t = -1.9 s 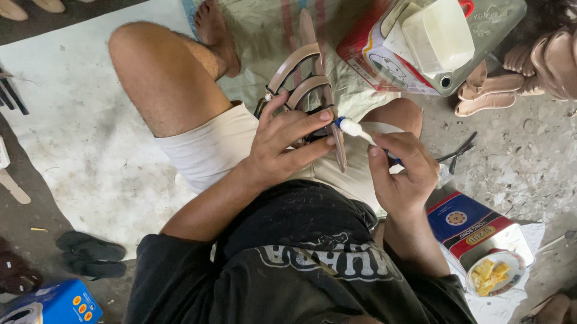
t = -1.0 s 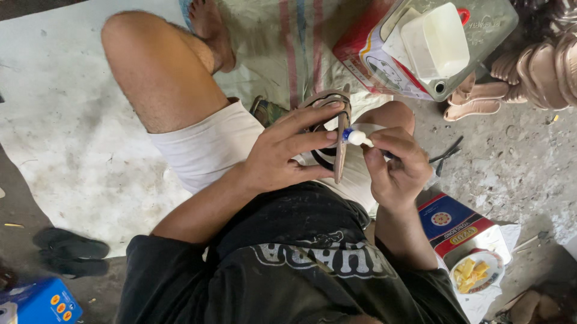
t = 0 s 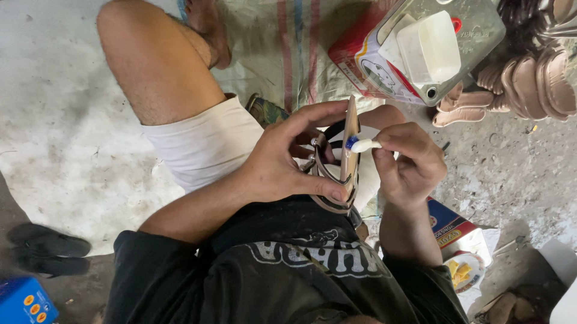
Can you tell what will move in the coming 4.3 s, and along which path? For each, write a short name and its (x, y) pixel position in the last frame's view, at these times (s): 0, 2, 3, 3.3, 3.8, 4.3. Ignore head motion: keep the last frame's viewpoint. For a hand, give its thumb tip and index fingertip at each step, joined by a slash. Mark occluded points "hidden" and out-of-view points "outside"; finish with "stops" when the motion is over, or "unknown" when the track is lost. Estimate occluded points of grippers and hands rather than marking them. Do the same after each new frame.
tan strappy sandal: (343, 157) (304, 168) (333, 160) (339, 161) (337, 156) (334, 151)
blue and white toothbrush: (375, 145) (496, 80) (364, 148) (370, 146) (371, 149) (362, 160)
left hand: (340, 199)/(343, 104) (288, 112)/(320, 132) (326, 130)/(331, 83) (332, 135)/(337, 86) (332, 136)/(335, 85) (323, 128)/(326, 81)
right hand: (378, 144)/(385, 141) (449, 58)/(444, 53) (367, 146)/(372, 141) (374, 144)/(378, 140) (372, 148)/(375, 145) (366, 162)/(368, 158)

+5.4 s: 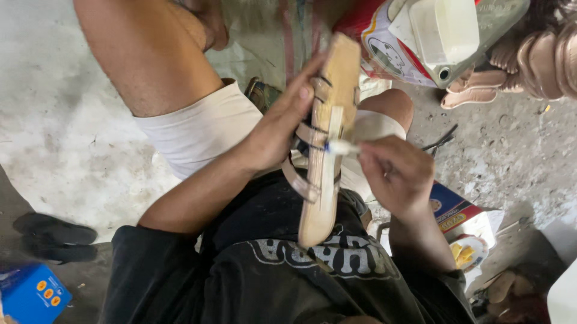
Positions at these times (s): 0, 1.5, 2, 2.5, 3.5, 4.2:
tan strappy sandal: (328, 140) (333, 112) (329, 103) (324, 101) (353, 93) (327, 101)
blue and white toothbrush: (357, 150) (376, 135) (373, 156) (378, 160) (409, 168) (475, 14)
left hand: (304, 93)/(320, 57) (332, 166)/(307, 43) (329, 146)/(292, 37) (330, 145)/(284, 40) (310, 89)/(292, 42) (339, 131)/(316, 63)
right hand: (361, 153)/(363, 146) (378, 137)/(379, 129) (377, 154)/(379, 150) (385, 160)/(385, 154) (383, 142)/(405, 141) (468, 23)/(465, 10)

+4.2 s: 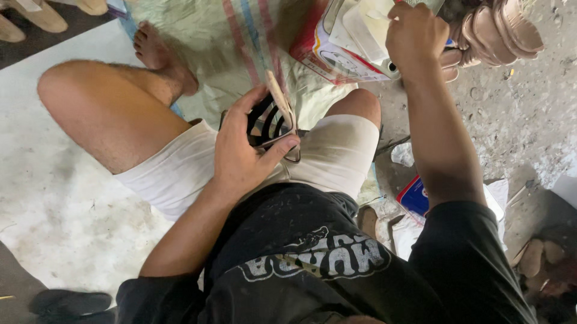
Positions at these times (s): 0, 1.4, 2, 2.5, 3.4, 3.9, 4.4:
tan strappy sandal: (278, 117) (274, 101) (288, 142) (279, 153) (276, 155) (274, 147) (270, 139)
blue and white toothbrush: (397, 11) (322, 153) (331, 99) (334, 111) (326, 130) (332, 118) (313, 132)
left hand: (297, 141)/(258, 87) (284, 134)/(279, 120) (291, 159)/(291, 107) (282, 144)/(285, 86) (272, 125)/(279, 71) (272, 125)/(272, 68) (259, 114)/(252, 64)
right hand: (393, 19)/(388, 9) (321, 154)/(321, 147) (335, 107)/(340, 97) (332, 114)/(334, 104) (329, 129)/(332, 125) (335, 120)/(339, 113) (311, 133)/(313, 126)

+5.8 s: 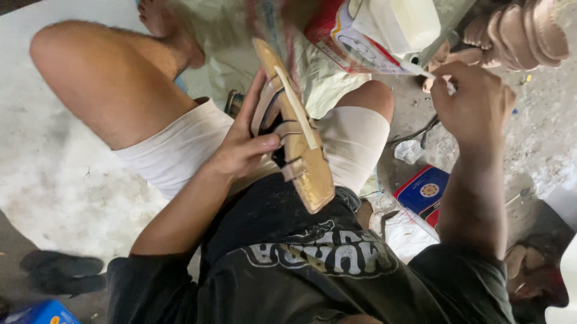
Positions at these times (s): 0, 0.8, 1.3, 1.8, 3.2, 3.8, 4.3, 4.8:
tan strappy sandal: (290, 126) (291, 115) (295, 121) (299, 127) outside outside hidden hidden
blue and white toothbrush: (431, 76) (347, 164) (348, 161) (353, 171) outside outside outside outside
left hand: (279, 141)/(264, 69) (303, 161)/(260, 54) (305, 162)/(266, 61) (308, 158)/(268, 63) (218, 17)/outside outside unknown
right hand: (440, 77)/(437, 73) (350, 161)/(351, 157) (350, 158)/(351, 154) (354, 165)/(358, 164) outside outside outside outside

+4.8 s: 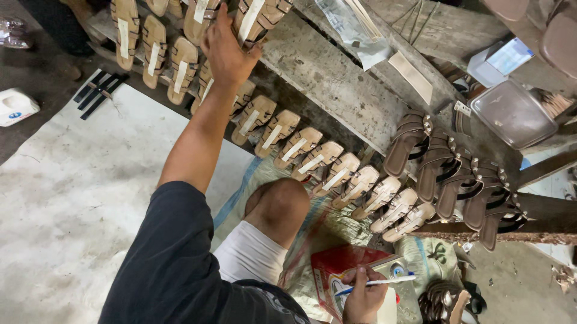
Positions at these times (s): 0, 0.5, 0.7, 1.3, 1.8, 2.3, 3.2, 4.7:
tan strappy sandal: (260, 16) (250, 42) (250, 42) (250, 42) (250, 42) (250, 42) hidden hidden
blue and white toothbrush: (377, 283) (371, 257) (351, 249) (347, 305) (344, 317) outside outside outside
tan strappy sandal: (407, 142) (407, 142) (407, 142) (407, 142) (407, 142) (414, 162) (357, 287) (401, 317)
left hand: (264, 38)/outside (335, 278)/(365, 223) (329, 270)/(360, 239) (346, 269)/(351, 256) (335, 244)/(343, 236) (395, 155)/(389, 157) (342, 252)/(339, 255) outside
right hand: (361, 269)/(364, 268) (354, 252)/(356, 247) (335, 241)/(338, 239) (337, 312)/(336, 303) (329, 319)/(329, 320) outside outside outside

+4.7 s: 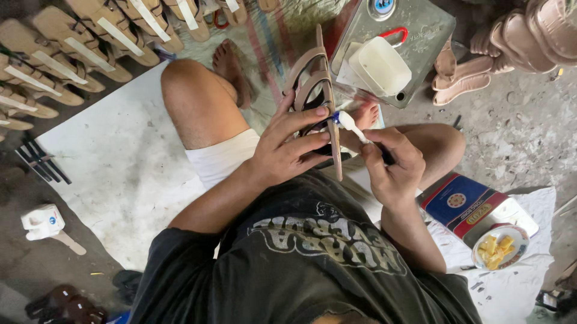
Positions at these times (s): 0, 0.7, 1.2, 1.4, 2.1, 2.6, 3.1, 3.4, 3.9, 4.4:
blue and white toothbrush: (364, 139) (366, 156) (369, 163) (369, 158) (392, 131) (409, 119) (387, 134) (381, 146) (378, 144) (378, 152)
tan strappy sandal: (323, 103) (333, 127) (335, 139) (338, 142) (342, 166) (329, 169) (318, 172) (313, 168) (309, 165) (305, 161)
left hand: (330, 156)/(325, 135) (332, 174)/(328, 132) (335, 181)/(329, 125) (340, 185)/(334, 119) (343, 181)/(351, 112) (334, 153)/(355, 101) (327, 140)/(348, 90) (314, 130)/(344, 79) (312, 128)/(338, 78) (301, 126)/(331, 75)
right hand: (368, 145)/(370, 137) (369, 157)/(376, 151) (374, 162)/(379, 154) (374, 159)/(380, 152) (395, 130)/(404, 126) (407, 124)/(418, 114) (391, 131)/(401, 126) (388, 141)/(395, 137) (384, 139)/(390, 135) (385, 144)/(387, 142)

